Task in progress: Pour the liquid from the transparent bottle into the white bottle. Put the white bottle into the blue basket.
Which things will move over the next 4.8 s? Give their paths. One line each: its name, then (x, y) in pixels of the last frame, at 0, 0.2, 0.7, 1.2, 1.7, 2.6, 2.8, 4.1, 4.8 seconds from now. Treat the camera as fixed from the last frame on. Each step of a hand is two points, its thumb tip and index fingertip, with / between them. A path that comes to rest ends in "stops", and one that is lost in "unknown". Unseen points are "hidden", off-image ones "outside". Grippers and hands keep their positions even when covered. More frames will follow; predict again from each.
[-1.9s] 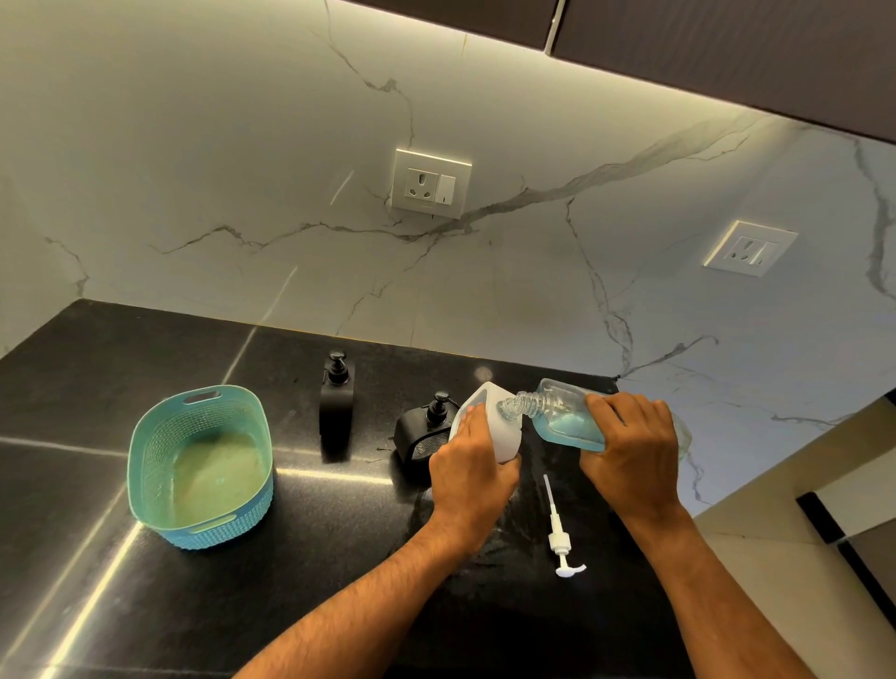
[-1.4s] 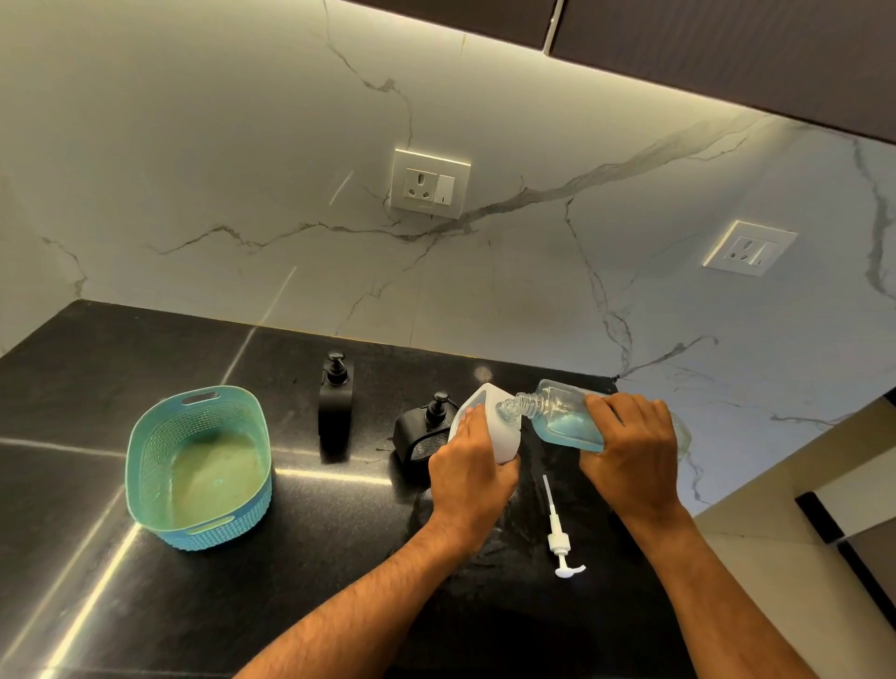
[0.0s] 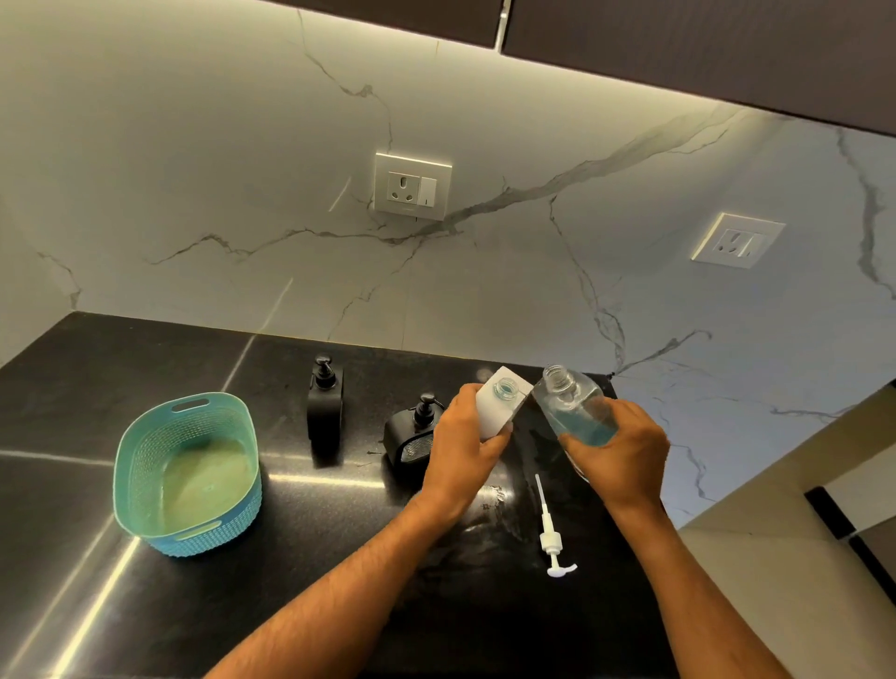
transparent bottle of blue liquid: (580, 412) (602, 414) (608, 385) (590, 373) (585, 373) stops
white dispenser bottle: (497, 405) (504, 413) (506, 419) (509, 431) (506, 443) stops
white pump head: (550, 540) (550, 540) (550, 540) (550, 540) (550, 540) (550, 540) (550, 540) (579, 445) (532, 407)
left hand: (514, 424)/(494, 393) (510, 424)/(492, 392) (498, 422)/(497, 394) (499, 436)/(500, 411) (495, 448)/(496, 423) (496, 455)/(495, 413) (497, 452)/(497, 409) stops
right hand: (561, 434)/(587, 409) (568, 424)/(599, 395) (576, 398)/(589, 371) (562, 404)/(568, 370) (557, 411)/(561, 375) (565, 418)/(585, 382) (575, 439)/(598, 408) (570, 453)/(583, 435) (528, 422)/(530, 386)

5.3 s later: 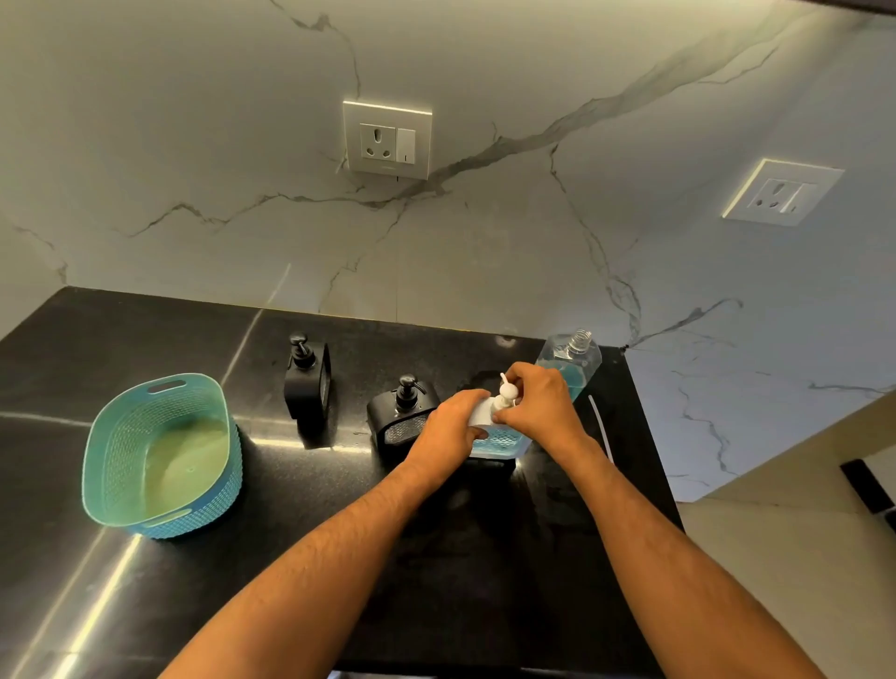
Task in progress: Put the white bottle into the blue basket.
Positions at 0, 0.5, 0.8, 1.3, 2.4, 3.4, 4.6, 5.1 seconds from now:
white pump head: (504, 396) (504, 398) (505, 398) (505, 398) (504, 399) (506, 400) (506, 401) (496, 414)
right hand: (491, 417)/(505, 392) (483, 420)/(511, 406) (480, 419)/(506, 402) (477, 416)/(509, 402) (483, 418)/(505, 399) (493, 408)/(502, 395) (506, 438)/(510, 395) (495, 455)/(498, 409)

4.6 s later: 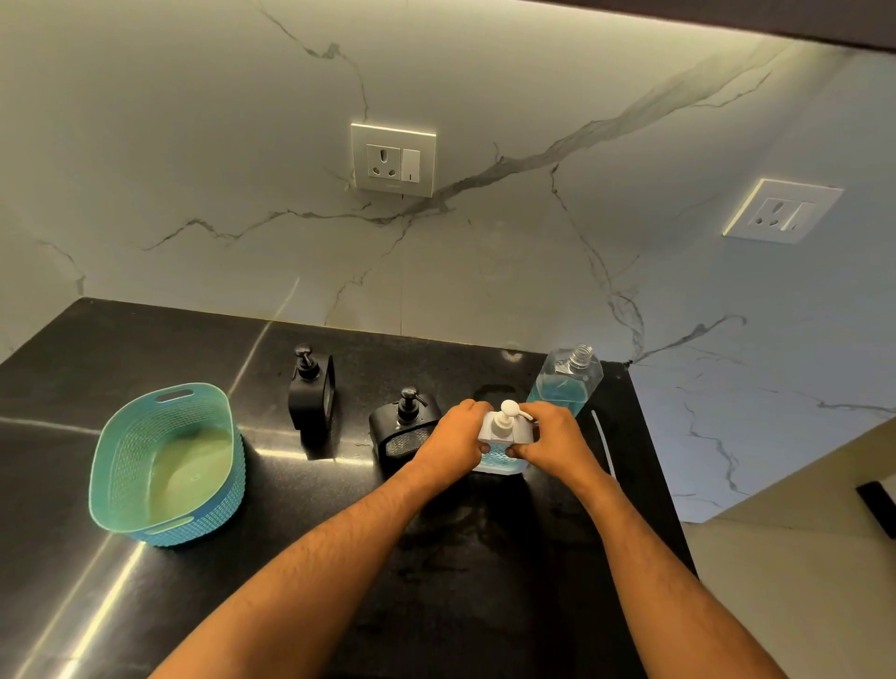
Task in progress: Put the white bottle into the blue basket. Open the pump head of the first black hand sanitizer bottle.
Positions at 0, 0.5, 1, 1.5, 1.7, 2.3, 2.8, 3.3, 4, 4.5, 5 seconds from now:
white dispenser bottle: (503, 444) (490, 458) (367, 443) (188, 437) (152, 439) (157, 486) (173, 488) stops
white pump head: (507, 414) (497, 427) (368, 403) (174, 392) (137, 402) (138, 463) (159, 463) (158, 464) (148, 466) stops
left hand: (487, 450)/(493, 415) (477, 461)/(478, 421) (344, 453)/(348, 401) (158, 450)/(156, 399) (126, 457)/(125, 408) (116, 513)/(126, 483) (143, 516)/(150, 473) (140, 518)/(150, 474) (146, 475)/(135, 410) (351, 419)/(345, 355) (404, 449)/(395, 396)
right hand: (507, 452)/(512, 409) (494, 469)/(498, 422) (372, 460)/(370, 405) (193, 444)/(183, 397) (156, 452)/(148, 406) (164, 501)/(166, 475) (176, 504)/(177, 475) (173, 506)/(175, 470) (198, 475)/(196, 417) (359, 410)/(367, 348) (434, 440)/(435, 374)

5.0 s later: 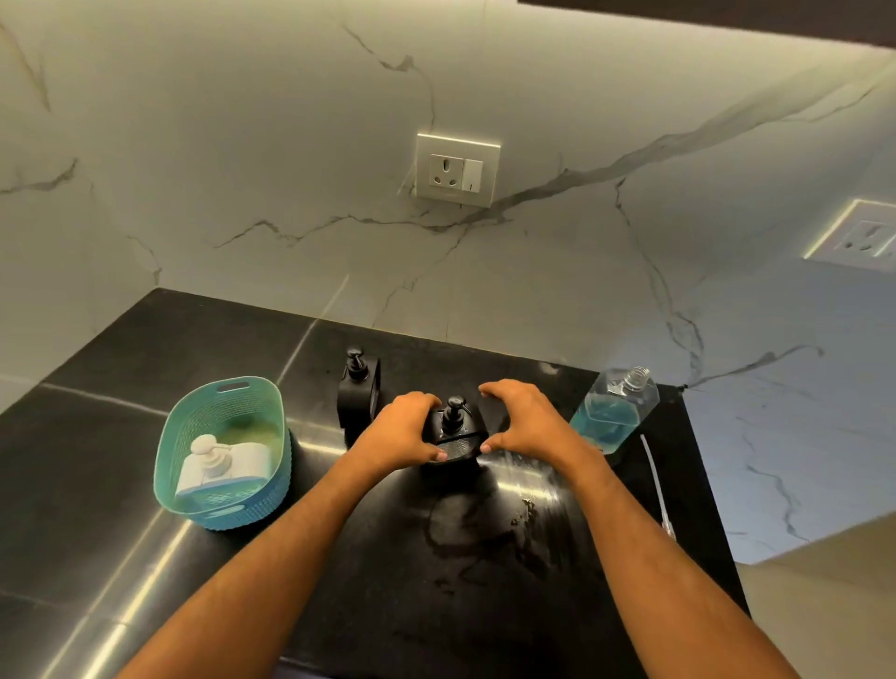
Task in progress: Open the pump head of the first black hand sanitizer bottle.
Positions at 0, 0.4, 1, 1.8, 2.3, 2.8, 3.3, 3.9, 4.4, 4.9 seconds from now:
black dispenser bottle: (455, 438) (456, 433) (491, 470) (483, 482) (484, 483) (478, 481) (477, 481) (484, 483) (494, 483) (497, 481)
black pump head: (454, 413) (454, 414) (492, 451) (486, 454) (488, 454) (482, 454) (484, 459) (490, 451) (594, 436) (600, 529)
left hand: (447, 458)/(440, 404) (451, 459)/(443, 419) (482, 488)/(478, 451) (468, 489)/(476, 462) (467, 491)/(476, 461) (469, 490)/(478, 461) (469, 491)/(479, 461) (468, 493)/(480, 458) (474, 498)/(481, 460) (507, 507)/(487, 474)
right hand: (478, 452)/(482, 385) (475, 442)/(466, 405) (488, 492)/(499, 438) (473, 470)/(486, 451) (484, 466)/(485, 436) (471, 470)/(479, 449) (483, 471)/(483, 455) (489, 463)/(485, 450) (570, 442)/(579, 426) (582, 531)/(603, 532)

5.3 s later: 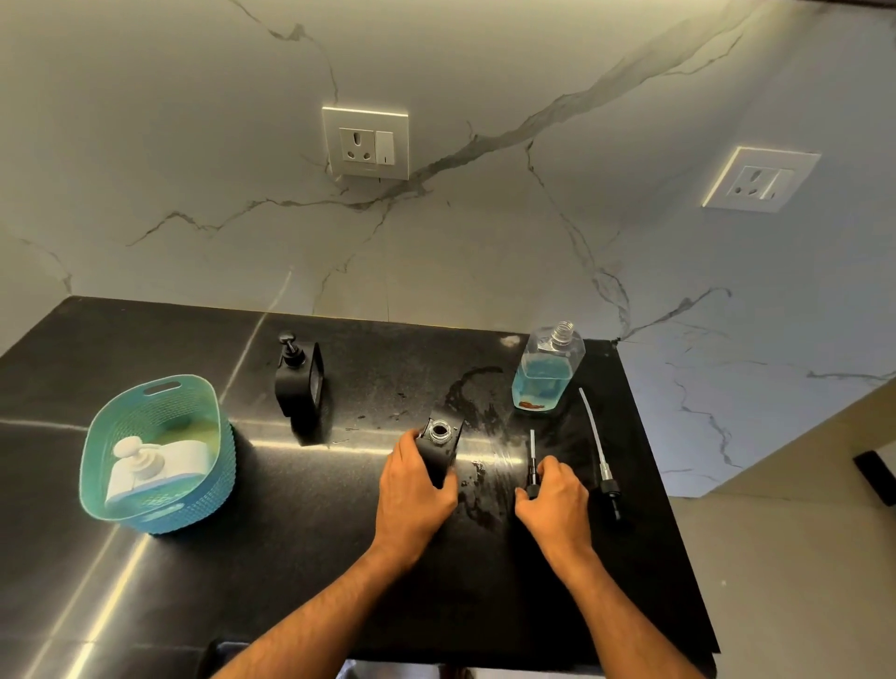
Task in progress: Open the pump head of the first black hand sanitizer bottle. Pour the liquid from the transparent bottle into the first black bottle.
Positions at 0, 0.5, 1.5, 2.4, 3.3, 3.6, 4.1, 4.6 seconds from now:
transparent bottle of blue liquid: (546, 368) (546, 368) (544, 370) (521, 341) (497, 347) (499, 345) stops
black dispenser bottle: (437, 448) (436, 447) (428, 386) (429, 365) (418, 369) stops
left hand: (455, 469)/(424, 434) (453, 464)/(431, 436) (442, 405)/(420, 375) (457, 381)/(425, 355) (447, 391)/(405, 350) (446, 395)/(403, 350) stops
right hand: (516, 493)/(537, 478) (536, 440)/(559, 424) (529, 387)/(547, 365) (517, 356)/(541, 322) (508, 366)/(517, 322) (507, 369)/(518, 323) stops

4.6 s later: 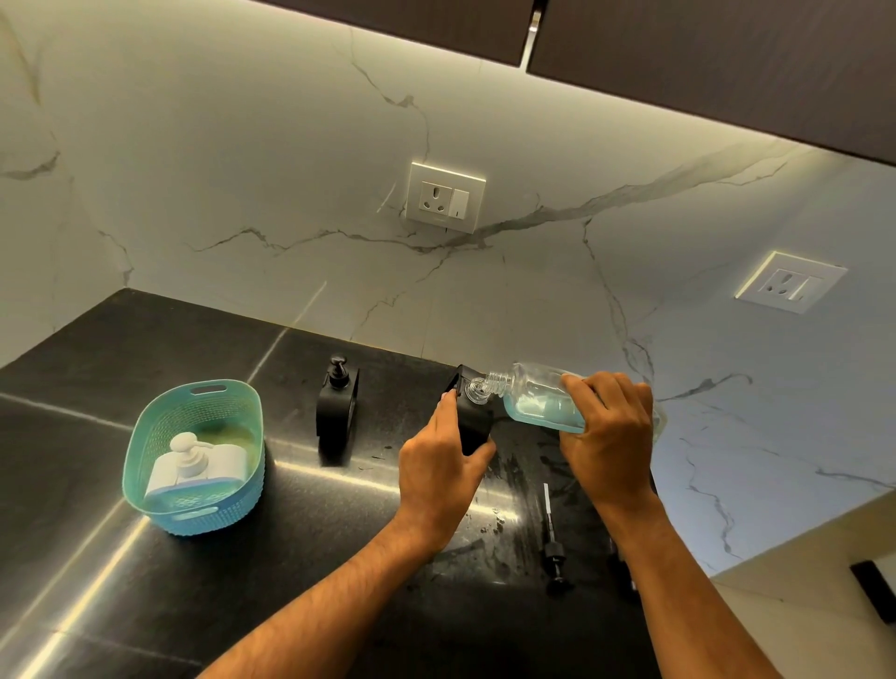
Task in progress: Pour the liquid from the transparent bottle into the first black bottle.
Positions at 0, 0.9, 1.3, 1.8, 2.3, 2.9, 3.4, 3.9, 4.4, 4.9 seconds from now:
transparent bottle of blue liquid: (561, 399) (560, 401) (559, 399) (559, 397) (558, 394) (558, 394) (556, 396) (557, 392) (585, 394) (567, 407)
black dispenser bottle: (473, 413) (471, 416) (471, 415) (471, 413) (471, 412) (472, 412) (473, 411) (475, 395) (493, 411) (479, 444)
left hand: (498, 442)/(462, 391) (495, 444)/(457, 395) (493, 444)/(458, 394) (493, 442)/(460, 393) (496, 439)/(462, 392) (494, 440)/(461, 396) (495, 438)/(465, 391) (487, 415)/(464, 372) (488, 418)/(482, 385) (459, 446)/(473, 420)
right hand: (557, 425)/(574, 381) (557, 427)/(574, 381) (557, 424)/(572, 379) (553, 421)/(569, 377) (554, 420)/(569, 376) (556, 418)/(568, 375) (554, 423)/(567, 378) (546, 414)/(569, 380) (565, 407)/(593, 379) (559, 420)/(572, 396)

